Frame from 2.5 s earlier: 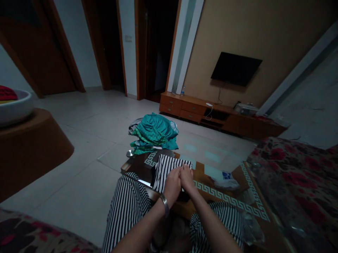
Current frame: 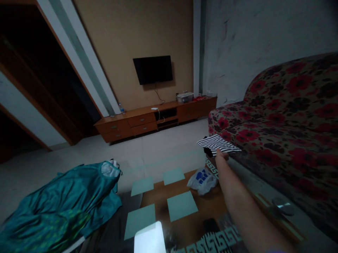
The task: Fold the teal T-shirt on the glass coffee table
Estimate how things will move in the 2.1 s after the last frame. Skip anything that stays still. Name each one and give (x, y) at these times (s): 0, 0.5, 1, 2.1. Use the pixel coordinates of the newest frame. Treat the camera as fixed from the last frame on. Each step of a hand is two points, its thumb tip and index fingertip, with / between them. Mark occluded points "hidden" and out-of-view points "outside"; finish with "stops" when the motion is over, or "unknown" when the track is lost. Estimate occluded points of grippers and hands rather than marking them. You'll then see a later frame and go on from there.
teal Suzhou Marathon T-shirt: (66, 200) (66, 200) (72, 206) outside

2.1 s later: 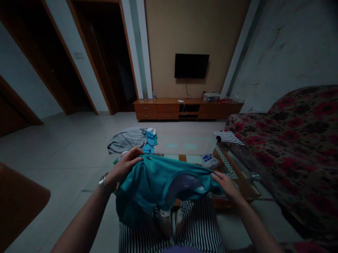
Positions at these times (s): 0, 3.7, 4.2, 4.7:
teal Suzhou Marathon T-shirt: (161, 183) (234, 141) (197, 163) hidden
left hand: (143, 159)/(143, 156) (182, 96)/(181, 94) (166, 134)/(165, 133) unknown

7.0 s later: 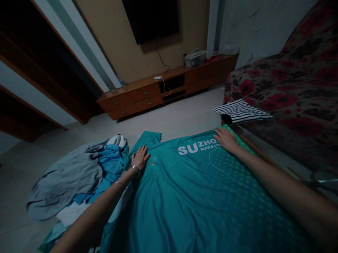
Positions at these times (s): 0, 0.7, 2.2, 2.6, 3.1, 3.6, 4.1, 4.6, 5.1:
teal Suzhou Marathon T-shirt: (190, 193) (185, 192) (184, 192) (185, 193) (183, 207) (183, 225) (182, 226) (183, 238) (199, 243)
left hand: (148, 153)/(147, 147) (157, 154)/(157, 147) (160, 172)/(159, 161) (156, 190)/(156, 175) outside outside outside outside outside
right hand: (215, 135)/(215, 130) (206, 138)/(205, 132) (205, 152)/(204, 143) (239, 153)/(239, 144) (294, 210)/(284, 192) outside outside outside outside

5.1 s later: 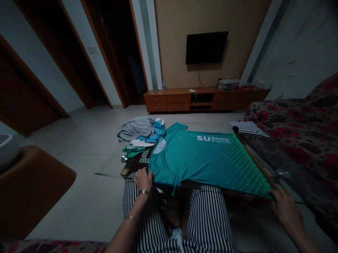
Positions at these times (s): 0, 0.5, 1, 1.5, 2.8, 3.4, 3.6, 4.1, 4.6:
left hand: (152, 172)/(148, 169) (145, 173)/(143, 169) (151, 164)/(152, 161) (181, 127)/(181, 126) unknown
right hand: (274, 202)/(268, 194) (273, 199)/(268, 194) (275, 186)/(264, 180) (236, 132)/(234, 132) (232, 130)/(231, 128) (225, 134)/(225, 132) (219, 133)/(219, 130) (202, 133)/(202, 130) (227, 133)/(228, 131)

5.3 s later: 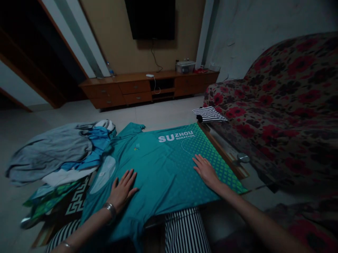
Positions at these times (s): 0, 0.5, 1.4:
teal Suzhou Marathon T-shirt: (161, 170) (157, 179) (161, 190)
left hand: (136, 186)/(137, 173) (127, 212)/(131, 195) outside/(88, 246)
right hand: (195, 167)/(193, 159) (225, 185)/(221, 174) (241, 210)/(234, 198)

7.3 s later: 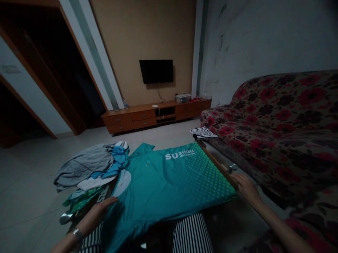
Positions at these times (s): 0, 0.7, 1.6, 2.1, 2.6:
left hand: (106, 212)/(118, 201) (147, 155)/(147, 151) (146, 180)/(145, 172) (149, 201)/(150, 189) (112, 232)/(117, 220)
right hand: (238, 184)/(229, 177) (194, 146)/(194, 142) (197, 165)/(197, 160) (191, 188)/(190, 178) (242, 205)/(242, 191)

